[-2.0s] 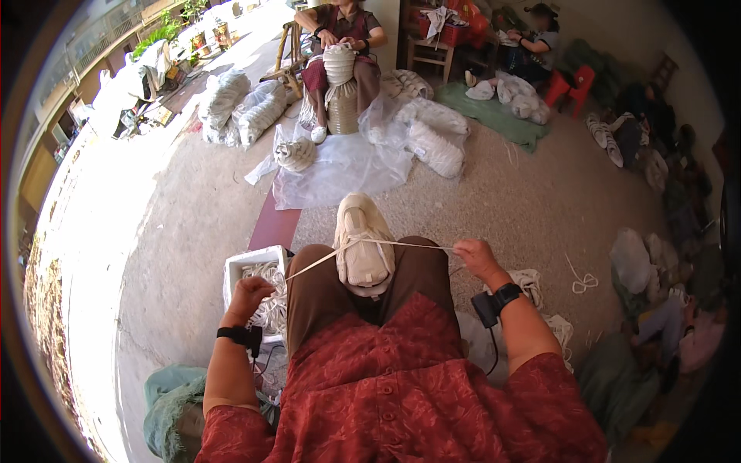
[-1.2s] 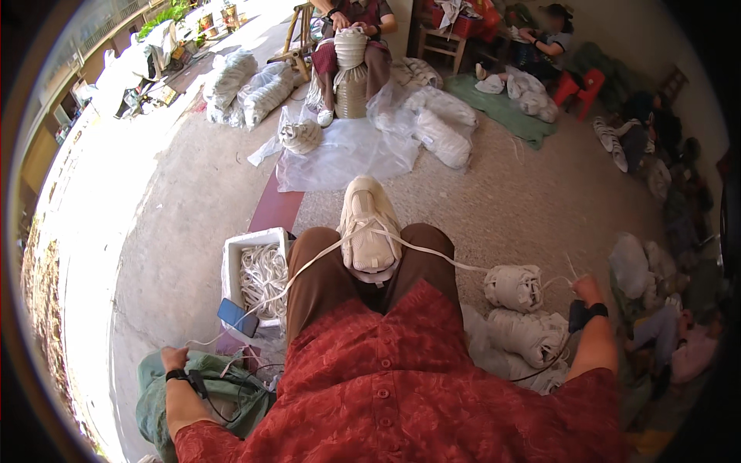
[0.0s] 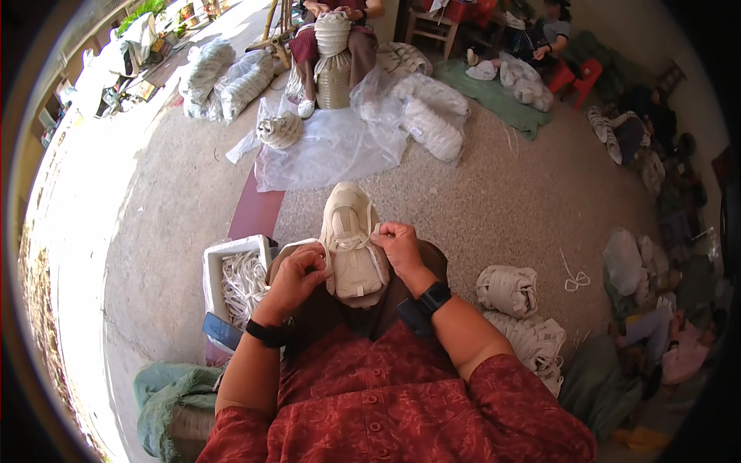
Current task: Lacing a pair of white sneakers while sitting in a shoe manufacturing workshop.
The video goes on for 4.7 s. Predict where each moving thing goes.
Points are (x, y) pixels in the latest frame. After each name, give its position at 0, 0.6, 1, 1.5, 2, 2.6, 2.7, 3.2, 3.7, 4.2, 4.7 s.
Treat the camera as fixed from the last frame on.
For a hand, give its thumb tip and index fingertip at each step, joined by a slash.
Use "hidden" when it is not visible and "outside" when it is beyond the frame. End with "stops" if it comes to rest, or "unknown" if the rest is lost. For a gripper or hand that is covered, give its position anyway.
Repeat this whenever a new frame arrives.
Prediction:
white shoelace: (352, 242) (347, 242) (361, 232) (350, 238) (337, 239) (342, 235) (342, 234) (338, 242) (353, 247) (353, 249) (349, 242)
white sneaker upper: (353, 244) (350, 243) (350, 227) (352, 235) (357, 236) (359, 234) (359, 233) (359, 229) (363, 237) (358, 240) (356, 239)
left hand: (326, 272)/(322, 270) (341, 266)/(339, 268) (361, 245)/(357, 242) (346, 276)/(342, 277) (328, 246)/(327, 244) (334, 241)/(332, 241) (336, 241)/(333, 241) (331, 250)/(333, 246) (352, 246)/(343, 244) (167, 335)/(164, 329) (319, 250)/(315, 244)
right hand: (371, 236)/(373, 239) (367, 234)/(370, 236) (369, 241)/(367, 239) (372, 238)/(372, 235) (349, 252)/(344, 242) (353, 244)/(345, 240) (353, 242)/(345, 239) (343, 250)/(344, 248) (380, 306)/(381, 312) (603, 277)/(603, 281) (373, 243)/(373, 231)

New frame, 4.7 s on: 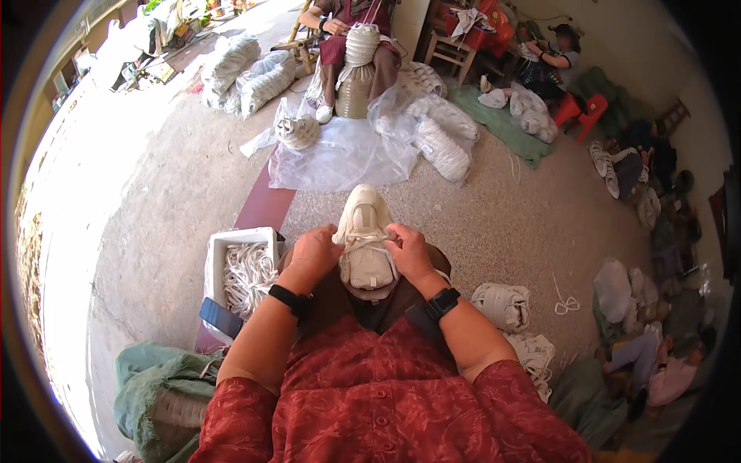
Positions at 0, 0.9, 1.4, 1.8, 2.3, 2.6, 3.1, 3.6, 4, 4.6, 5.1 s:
left hand: (335, 243)/(332, 238) (355, 243)/(353, 244) (344, 237)/(338, 244) (346, 239)/(340, 246) (287, 255)/(281, 253) (303, 252)/(297, 252) (203, 298)/(203, 296) (152, 353)/(150, 354) (279, 283)/(277, 291) (343, 250)/(342, 251) (344, 253)/(342, 254)
right hand: (387, 243)/(388, 232) (385, 232)/(387, 241) (383, 248)/(393, 254) (387, 251)/(393, 255) (454, 254)/(459, 246) (447, 261)/(455, 265) (521, 278)/(523, 280) (578, 320)/(580, 324) (461, 280)/(464, 285) (395, 234)/(397, 239) (384, 238)/(390, 239)

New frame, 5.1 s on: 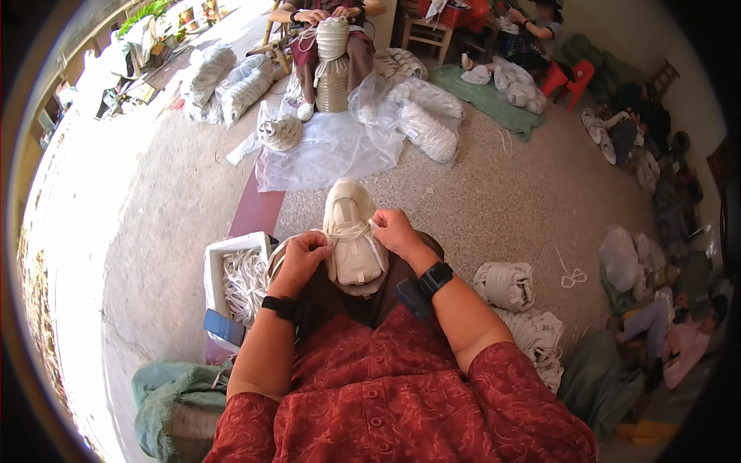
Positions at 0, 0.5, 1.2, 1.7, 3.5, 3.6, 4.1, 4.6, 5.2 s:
left hand: (330, 250)/(328, 251) (332, 246)/(330, 247) (336, 236)/(333, 237) (336, 239)/(332, 240) (188, 307)/(186, 308) (172, 336)/(169, 332) (332, 247)/(326, 247) (342, 238)/(340, 246) (323, 227)/(319, 229)
right hand: (371, 230)/(376, 230) (368, 233)/(374, 235) (373, 239)/(375, 238) (352, 243)/(347, 239) (569, 251)/(571, 257) (571, 269)/(572, 272) (371, 243)/(371, 236) (368, 244)/(379, 243) (374, 239)/(377, 232)

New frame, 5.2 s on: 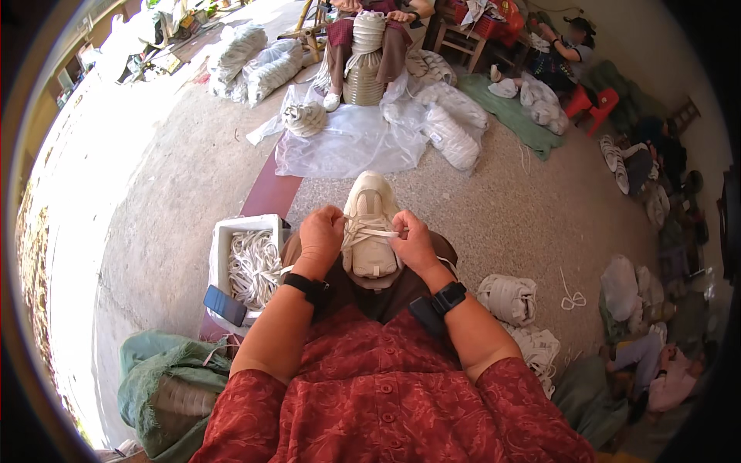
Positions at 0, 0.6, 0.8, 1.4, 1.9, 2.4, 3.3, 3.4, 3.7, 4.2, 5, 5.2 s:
left hand: (343, 218)/(339, 219) (360, 226)/(356, 236) (355, 227)/(354, 235) (352, 228)/(352, 234) (349, 230)/(348, 235) (327, 239)/(317, 233) (173, 300)/(174, 299) (171, 306)/(172, 304) (167, 327)/(164, 327) (304, 260)/(306, 267) (350, 256)/(349, 261) (363, 252)/(361, 257)
right hand: (392, 236)/(396, 230) (391, 229)/(390, 227) (390, 228)/(393, 229) (387, 220)/(390, 223) (398, 229)/(404, 237) (425, 234)/(427, 230) (573, 278)/(575, 280) (577, 281)/(578, 284) (559, 292)/(560, 294) (401, 237)/(408, 238) (389, 239)/(395, 237) (391, 245)/(394, 240)

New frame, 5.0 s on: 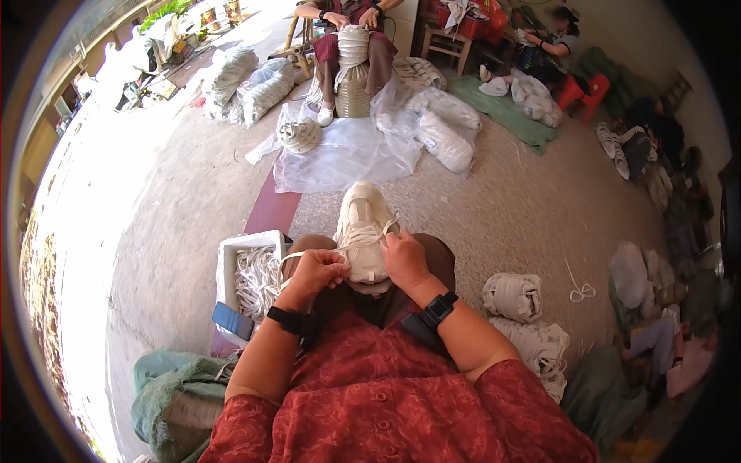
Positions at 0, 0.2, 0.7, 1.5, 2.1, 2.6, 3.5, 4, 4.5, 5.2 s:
left hand: (347, 263)/(346, 268) (359, 259)/(358, 263) (385, 247)/(380, 248) (357, 258)/(356, 264) (358, 259)/(358, 262) (355, 256)/(357, 257) (346, 248)/(345, 248) (344, 247)/(343, 241) stops
right hand: (385, 245)/(391, 242) (387, 250)/(390, 245) (392, 244)/(391, 241) (380, 233)/(380, 231) (376, 230)/(375, 226) (370, 218)/(373, 219) outside (367, 275)/(359, 265) (368, 265)/(357, 250) (365, 258)/(356, 246)

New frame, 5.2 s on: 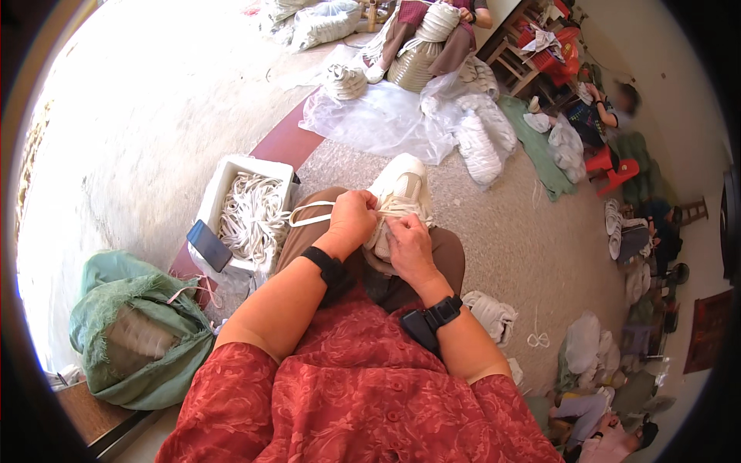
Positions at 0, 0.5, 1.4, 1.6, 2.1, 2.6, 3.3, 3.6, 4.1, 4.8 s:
white shoelace: (390, 211) (388, 208) (400, 214) (415, 222) (406, 224) (396, 220) (397, 222) (400, 223) (404, 220) (391, 219)
left hand: (373, 213)/(373, 208) (382, 224)/(373, 222) (366, 220)/(365, 215) (396, 230)/(388, 225) (270, 216)/(266, 219) (331, 199)/(338, 194) (377, 212)/(375, 208) (376, 215)/(375, 214) (379, 211)/(375, 212) (370, 216)/(372, 211)
right hand: (391, 235)/(386, 220) (392, 224)/(390, 220) (371, 285)/(373, 285) (432, 290)/(435, 302) (513, 286)/(510, 294) (440, 229)/(441, 216) (418, 234)/(421, 228) (417, 241)/(420, 233) (406, 247)/(421, 227) (409, 219)/(408, 216)

